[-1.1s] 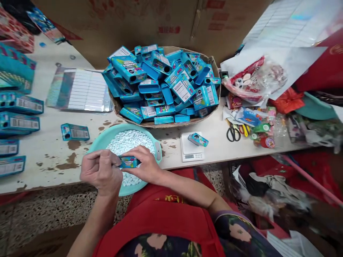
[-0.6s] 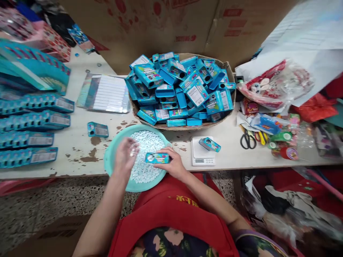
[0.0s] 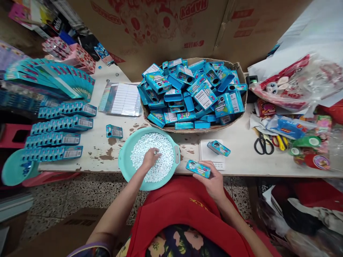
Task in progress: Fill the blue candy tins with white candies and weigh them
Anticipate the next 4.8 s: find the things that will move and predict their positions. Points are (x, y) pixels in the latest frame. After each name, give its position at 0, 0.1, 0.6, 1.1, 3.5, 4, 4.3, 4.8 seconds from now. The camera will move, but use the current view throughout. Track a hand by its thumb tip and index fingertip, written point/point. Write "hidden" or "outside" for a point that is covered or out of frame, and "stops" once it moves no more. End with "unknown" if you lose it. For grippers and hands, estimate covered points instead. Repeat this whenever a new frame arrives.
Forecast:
blue candy tin: (198, 168) (201, 170) (209, 175) (229, 183) hidden hidden hidden (175, 152)
blue candy tin: (219, 148) (219, 148) (219, 148) (219, 148) (107, 144) stops
left hand: (161, 155)/(159, 153) (161, 157)/(159, 156) (163, 149)/(163, 150) (215, 146)/(217, 148) (109, 146)/(101, 145) (157, 155)/(152, 154) (157, 152)/(157, 155) (139, 155)/(145, 155)
right hand: (194, 174)/(198, 164) (198, 175)/(202, 165) (207, 179)/(211, 170) (230, 185)/(234, 178) unknown

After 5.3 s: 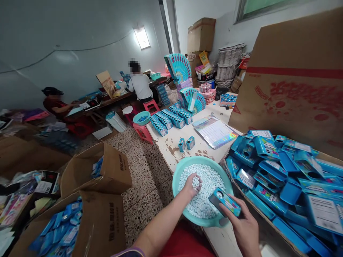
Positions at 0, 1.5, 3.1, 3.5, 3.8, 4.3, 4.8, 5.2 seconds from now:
blue candy tin: (225, 203) (218, 200) outside outside outside (237, 214) (233, 206) (266, 240)
left hand: (198, 175)/(198, 180) (204, 162)/(203, 173) (212, 193)/(210, 191) (210, 192)/(208, 192) (212, 193)/(210, 193) (220, 180)/(231, 190) (218, 184)/(218, 185) (218, 190)/(215, 185)
right hand: (222, 208)/(228, 200) (216, 201)/(221, 194) outside outside outside (240, 222)/(242, 214) (233, 212)/(238, 205) (262, 247)/(271, 241)

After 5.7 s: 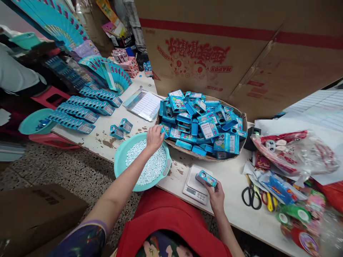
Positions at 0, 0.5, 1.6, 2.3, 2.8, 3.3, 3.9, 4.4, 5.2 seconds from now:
blue candy tin: (206, 179) (205, 180) (205, 180) (205, 179) (194, 175) (176, 172) (172, 172) (186, 178) (204, 179)
blue candy tin: (163, 131) (166, 130) (247, 204) (234, 190) (232, 193) stops
left hand: (164, 132)/(164, 126) (166, 126)/(167, 125) (153, 162)/(153, 161) (201, 181)/(204, 172) (191, 182)/(192, 172) (158, 153)/(167, 158) (164, 159)/(165, 157) (163, 150)/(168, 156) (153, 158)/(150, 154)
right hand: (206, 182)/(211, 178) (225, 197)/(233, 191) (247, 216)/(249, 204) (229, 195)/(238, 197) (208, 203)/(233, 197) (174, 180)/(177, 171) (172, 180)/(176, 171) (182, 184)/(187, 174) (205, 192)/(214, 183)

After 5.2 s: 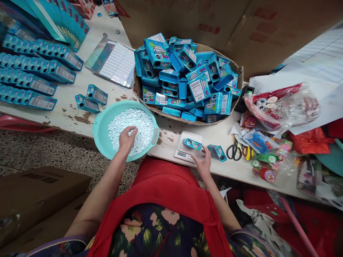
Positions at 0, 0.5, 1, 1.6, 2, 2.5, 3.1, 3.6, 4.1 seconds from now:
blue candy tin: (192, 144) (192, 144) (191, 142) (167, 134) (73, 125) (77, 115) stops
blue candy tin: (217, 153) (217, 153) (217, 153) (217, 153) (218, 155) (213, 153) (218, 158) (155, 135) (135, 137)
left hand: (136, 130)/(133, 126) (139, 125)/(121, 116) (177, 129)/(182, 129) (161, 137)/(162, 127) (71, 122)/(58, 119) unknown
right hand: (193, 155)/(202, 146) (206, 162)/(207, 158) (189, 147)/(194, 141) (188, 144)/(194, 132) (214, 158)/(225, 152) (213, 160)/(227, 148) (216, 160)/(221, 154) (149, 141)/(156, 131) (129, 141)/(132, 132)

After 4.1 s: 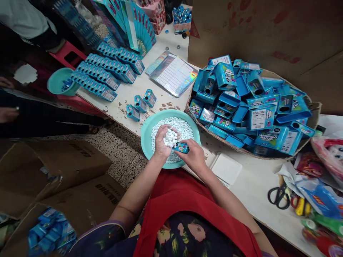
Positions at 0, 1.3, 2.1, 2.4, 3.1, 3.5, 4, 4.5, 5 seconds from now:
blue candy tin: (181, 148) (182, 145) (183, 147) (182, 147) (193, 150) (186, 146) (182, 146) stops
left hand: (168, 128)/(169, 128) (175, 124)/(176, 132) (174, 126)/(179, 134) (168, 123)/(172, 128) (170, 130)/(172, 133) (168, 124)/(169, 130) (173, 123)/(171, 129) (174, 125)/(176, 134) (173, 125)/(176, 135)
right hand: (176, 151)/(180, 143) (177, 149)/(181, 141) (178, 149)/(182, 141) (179, 149)/(183, 141) (189, 152)/(194, 144) (182, 150)/(187, 142) (177, 148)/(182, 141) stops

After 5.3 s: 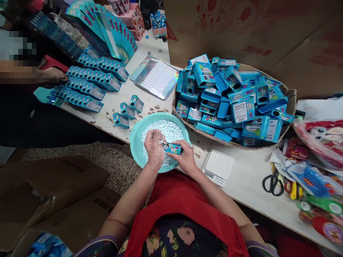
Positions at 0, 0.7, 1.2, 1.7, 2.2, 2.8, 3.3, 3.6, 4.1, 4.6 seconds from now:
blue candy tin: (173, 148) (189, 159) (229, 165) stops
left hand: (158, 130)/(159, 133) (162, 130)/(164, 131) (177, 141)/(176, 138) (178, 148)/(176, 144) (171, 147)/(168, 144) (171, 143)/(171, 142) (178, 141)/(177, 140) (188, 146)/(185, 144) (227, 161)/(229, 163) (225, 157)/(227, 157)
right hand: (167, 152)/(172, 144) (188, 165)/(194, 154) (229, 168)/(234, 162) (247, 181)/(248, 177) (245, 178)/(246, 175) (247, 183)/(247, 181) (244, 197)/(244, 195) (248, 199)/(247, 196) (256, 201)/(254, 197) (257, 200)/(254, 197)

